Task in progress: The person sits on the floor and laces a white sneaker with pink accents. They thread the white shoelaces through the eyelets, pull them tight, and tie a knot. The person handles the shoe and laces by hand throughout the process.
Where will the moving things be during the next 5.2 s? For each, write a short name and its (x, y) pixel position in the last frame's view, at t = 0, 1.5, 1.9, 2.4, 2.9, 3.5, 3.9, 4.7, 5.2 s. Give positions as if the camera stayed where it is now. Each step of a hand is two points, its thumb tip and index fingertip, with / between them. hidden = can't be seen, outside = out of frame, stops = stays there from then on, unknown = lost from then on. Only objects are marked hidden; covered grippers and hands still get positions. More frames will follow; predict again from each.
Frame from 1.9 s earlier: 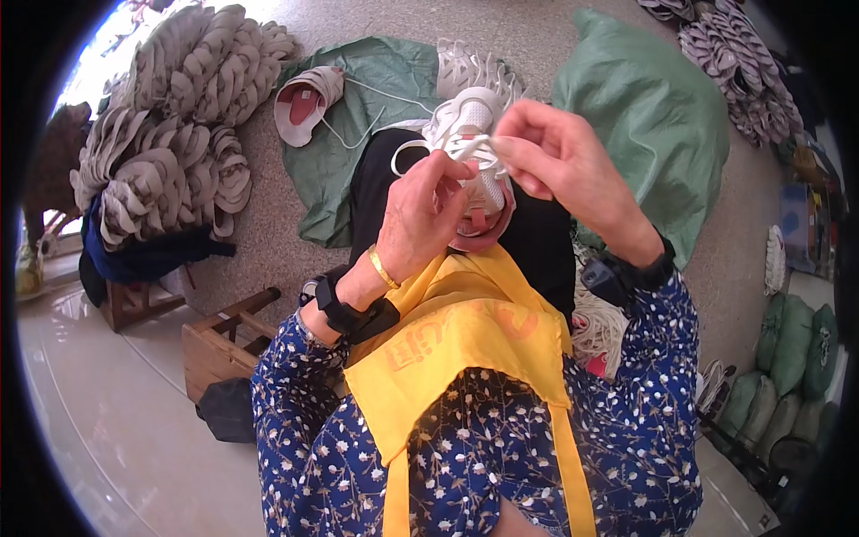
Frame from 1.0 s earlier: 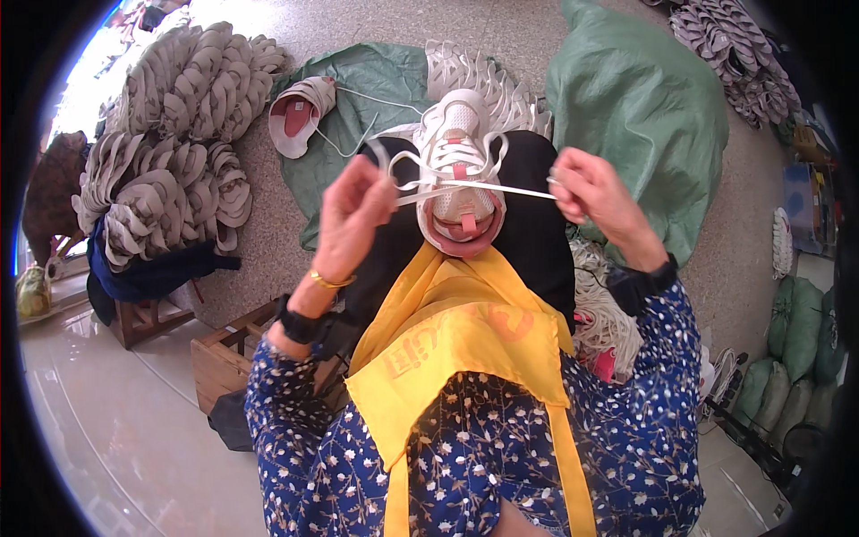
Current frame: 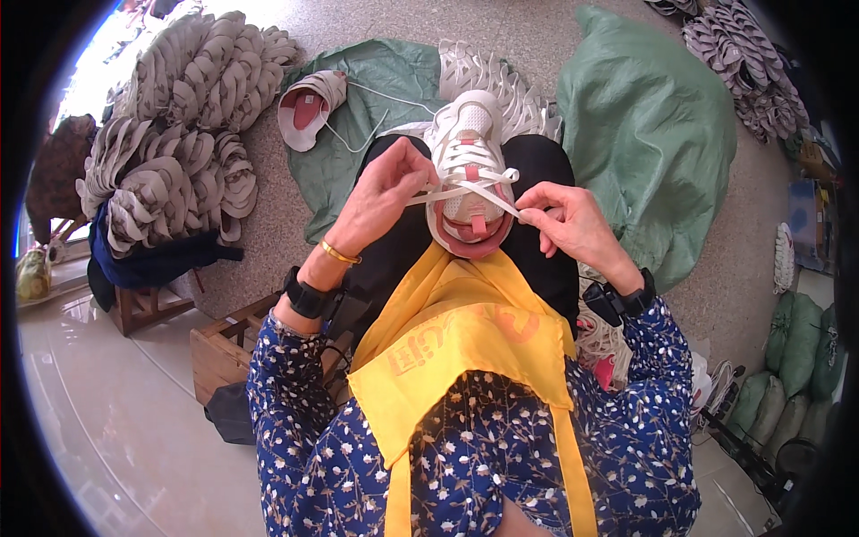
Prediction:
left hand: (431, 177)/(425, 173) (427, 179)/(419, 173) (426, 175)/(420, 171) (428, 177)/(417, 171) (423, 194)/(406, 191) (424, 190)/(405, 208) (422, 194)/(405, 209) (426, 198)/(413, 212) (422, 202)/(413, 202)
right hand: (524, 213)/(522, 213) (513, 179)/(520, 175) (511, 166)/(517, 168) (518, 151)/(515, 151) (517, 176)/(514, 168) (519, 172)/(516, 166) (519, 176)/(521, 171) (515, 162)/(510, 154) (527, 208)/(530, 200)

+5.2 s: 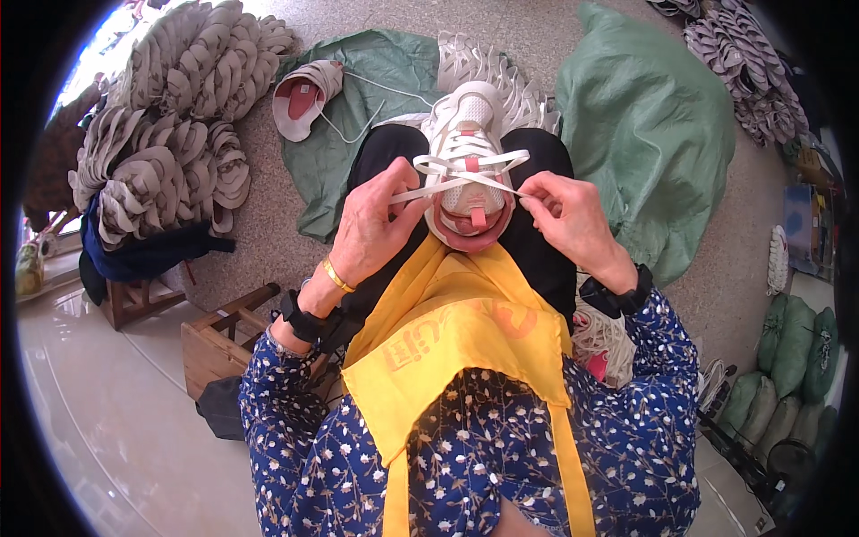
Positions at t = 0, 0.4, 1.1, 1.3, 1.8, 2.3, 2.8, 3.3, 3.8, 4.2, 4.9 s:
left hand: (417, 195)/(409, 194) (382, 198)/(374, 192) (297, 204)/(288, 200) (297, 204)/(288, 201) (409, 191)/(401, 198) (428, 194)/(421, 199) (422, 191)/(417, 194) (421, 190)/(416, 193) (423, 179)/(416, 180) (426, 185)/(417, 186) (440, 190)/(426, 183)
right hand: (524, 202)/(527, 195) (568, 192)/(572, 188) (605, 201)/(605, 204) (597, 210)/(601, 216) (557, 162)/(545, 164) (523, 174)/(524, 169) (524, 177)/(527, 176) (519, 177)/(523, 170) (514, 181)/(520, 175) (516, 181)/(521, 177) (519, 180)/(530, 174)

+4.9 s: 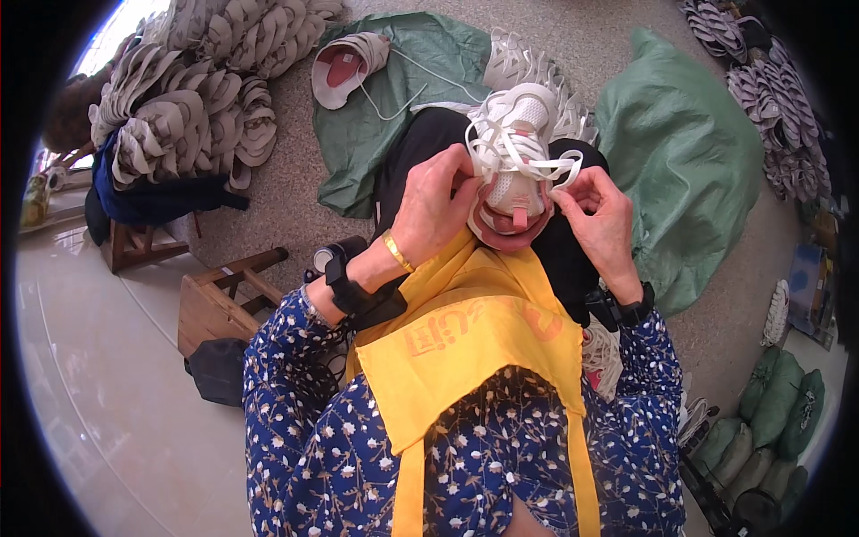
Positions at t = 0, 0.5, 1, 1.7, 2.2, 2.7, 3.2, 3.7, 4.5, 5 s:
white and pink sneaker upper: (514, 166) (515, 165) (512, 162) (512, 150) (512, 162) (513, 164) (512, 164) (512, 164) (509, 157) (448, 118)
white shoelace: (517, 154) (517, 153) (513, 149) (514, 148) (515, 160) (516, 163) (512, 162) (511, 164) (504, 163) (412, 87)
left hand: (482, 184)/(469, 175) (481, 188)/(480, 175) (476, 185)/(476, 174) (474, 183)/(475, 172) (476, 183)/(473, 174) (476, 170)/(467, 170) (456, 156)/(444, 163) (452, 169)/(430, 167) (488, 254)/(502, 233) (441, 186)/(429, 155)
right hand: (558, 190)/(569, 186) (554, 199)/(559, 183) (548, 198)/(550, 188) (492, 191)/(501, 182) (544, 240)/(549, 239) (541, 239)/(549, 240) (561, 183)/(565, 181) (557, 211)/(571, 209) (545, 200)/(557, 192) (542, 220)/(547, 204)

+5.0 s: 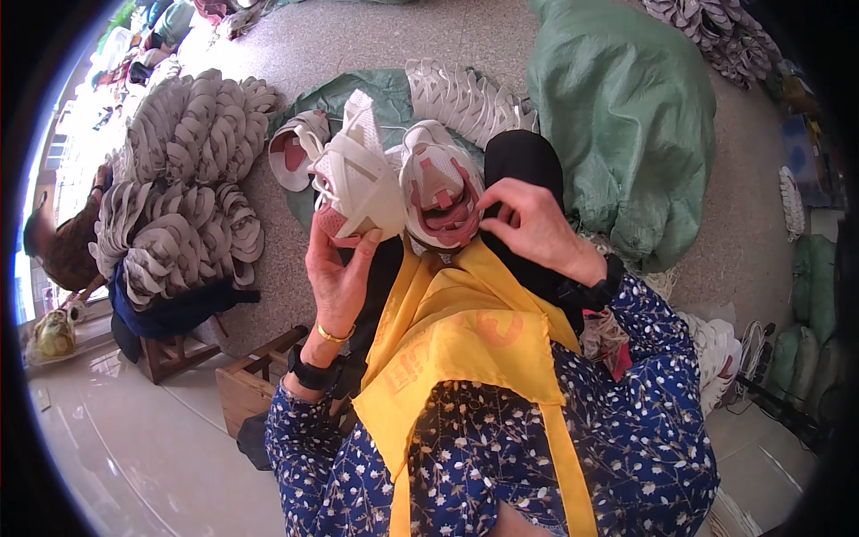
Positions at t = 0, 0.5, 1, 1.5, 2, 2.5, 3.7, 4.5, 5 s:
white and pink sneaker upper: (358, 172) (374, 112) (328, 104) (432, 176) (405, 155) hidden hidden hidden hidden
white shoelace: (317, 161) (321, 113) (279, 86) (404, 172) (381, 180) hidden hidden hidden hidden
white and pink sneaker upper: (440, 188) (451, 193) (580, 149) (597, 98) (444, 190) (435, 185) (437, 181) (454, 181) (470, 191)
left hand: (375, 231)/(355, 210) (389, 191)/(359, 158) (343, 144)/(315, 112) (436, 244)/(434, 209) (456, 239)/(459, 217) (426, 211)/(413, 195) (453, 215)/(458, 196) (438, 224)/(446, 208) (439, 221)/(441, 205)
right hand: (488, 222)/(485, 206) (487, 237)/(475, 216) (679, 151)/(653, 137) (663, 136)/(643, 121) (499, 235)/(498, 211) (476, 248)/(465, 221) (488, 199)/(485, 177) (483, 216)/(479, 194) (583, 301)/(582, 292)

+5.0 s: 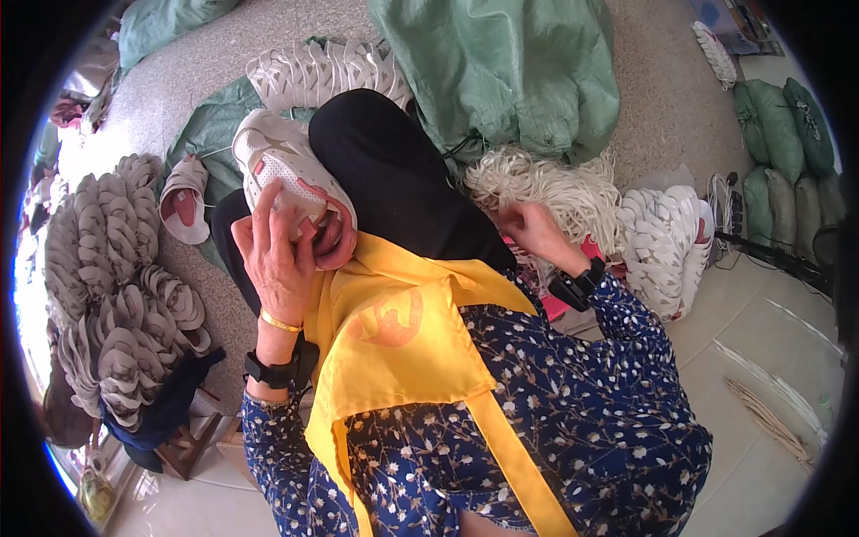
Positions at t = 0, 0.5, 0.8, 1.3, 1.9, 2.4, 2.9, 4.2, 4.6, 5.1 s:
white and pink sneaker upper: (295, 188) (301, 184) (302, 182) (299, 182) (263, 184) (263, 184) (263, 184) (232, 223) (243, 219) (239, 228)
white shoelace: hidden hidden hidden (535, 134) (344, 219) (385, 123) (369, 157) (332, 182) (332, 186) (319, 188)
left hand: (300, 223)/(291, 208) (293, 224)/(286, 210) (291, 225)/(285, 209) (294, 228)/(285, 211) (315, 221)/(337, 229) (233, 210)/(266, 221) (284, 207)/(297, 224) (292, 217)/(269, 219) (302, 191)/(262, 203) (293, 199)/(265, 209)
right hand: (508, 222)/(503, 214) (515, 200)/(512, 190) (517, 195)/(513, 190) (546, 119)/(540, 127) (363, 211)/(358, 203) (509, 70)/(514, 73) (430, 86)/(421, 72) (322, 198)/(321, 178) (334, 192)/(329, 183) (326, 186)/(329, 177)

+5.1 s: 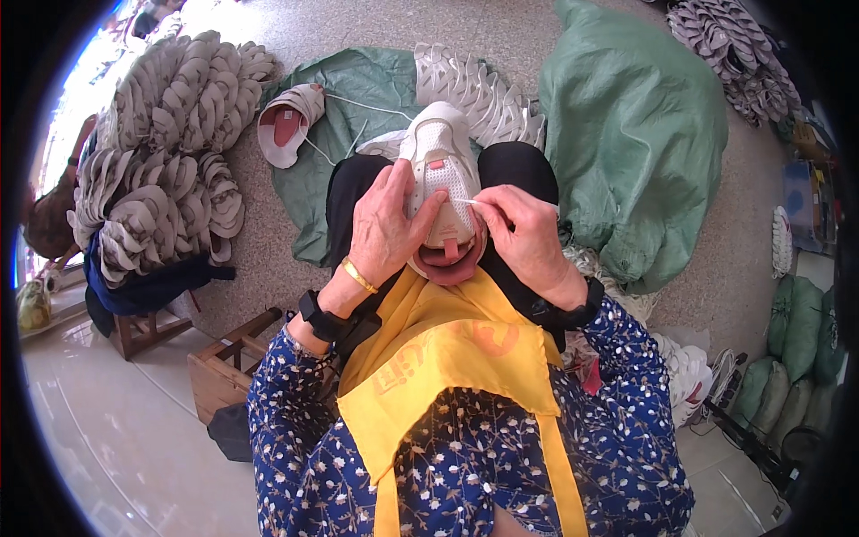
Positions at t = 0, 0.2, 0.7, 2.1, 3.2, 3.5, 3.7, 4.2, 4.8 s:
white shoelace: (472, 203) (471, 180) (459, 164) (442, 169) (439, 169) (443, 172) (435, 172) (428, 176) (449, 171)
left hand: (443, 196)/(413, 186) (438, 172)/(409, 171) (439, 172)/(417, 166) (438, 177)/(410, 173) (433, 174)/(428, 167) (434, 172)/(425, 166) (399, 173)/(393, 170) (389, 194)/(379, 179) (373, 186)/(371, 183)
right hand: (479, 206)/(485, 200) (473, 182)/(482, 184) (467, 165)/(472, 165) (453, 163)/(454, 158) (451, 173)/(450, 162) (452, 170)/(452, 159) (467, 171)/(465, 157) (490, 176)/(483, 166) (513, 185)/(513, 181)

